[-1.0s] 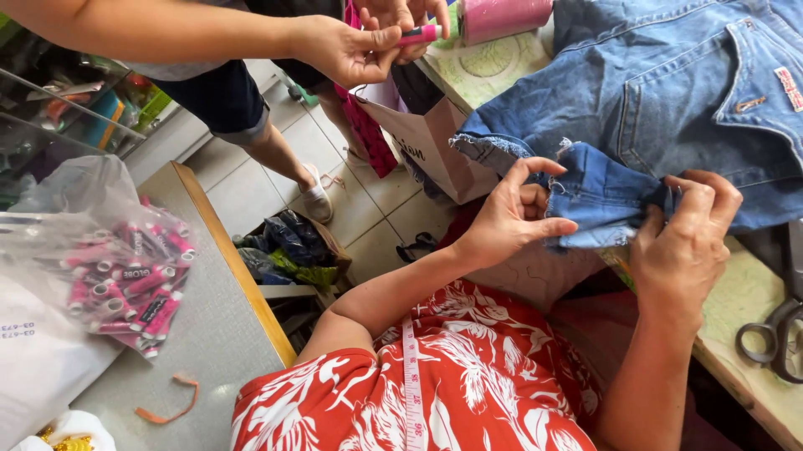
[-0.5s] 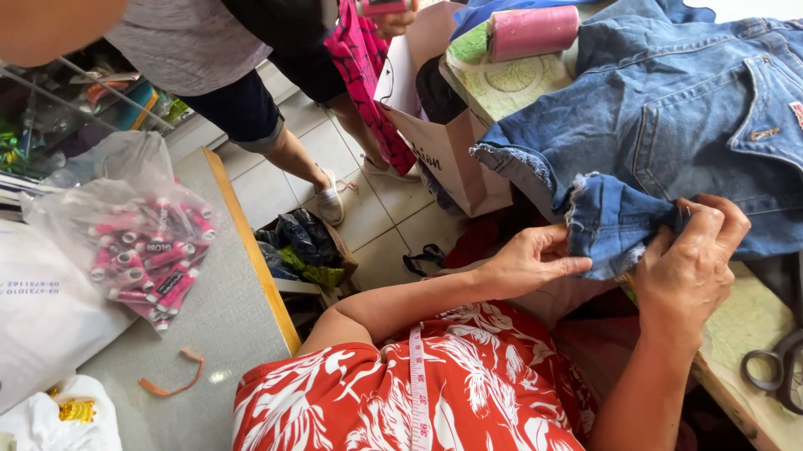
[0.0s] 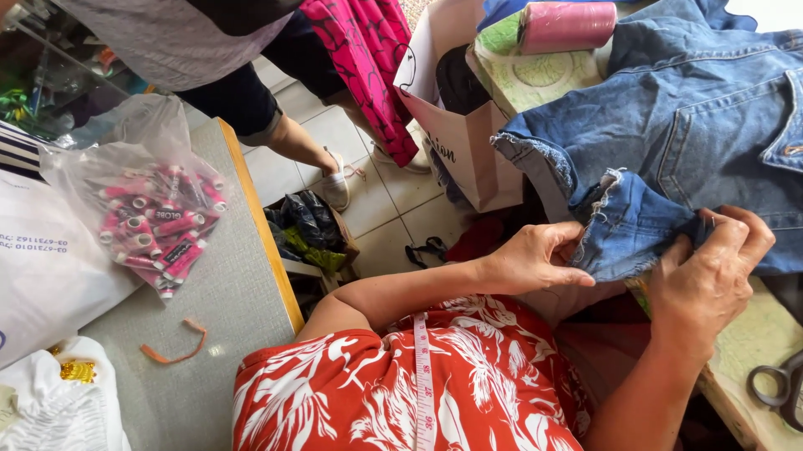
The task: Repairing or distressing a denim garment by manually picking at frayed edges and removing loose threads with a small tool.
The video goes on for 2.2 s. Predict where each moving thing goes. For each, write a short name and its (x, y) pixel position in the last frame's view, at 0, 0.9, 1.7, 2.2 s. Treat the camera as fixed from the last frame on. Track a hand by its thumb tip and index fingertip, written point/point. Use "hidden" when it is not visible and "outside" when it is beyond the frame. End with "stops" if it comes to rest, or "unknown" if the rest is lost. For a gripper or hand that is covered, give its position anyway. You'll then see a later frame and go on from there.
blue denim garment: (684, 148) (674, 172) (620, 225) (615, 235)
left hand: (595, 283)/(585, 261) (570, 246)/(577, 237) (573, 273)/(554, 265) (572, 264)/(570, 265)
right hand: (688, 244)/(706, 221) (688, 243)/(706, 215) (697, 257)/(716, 250) (597, 285)/(620, 295)

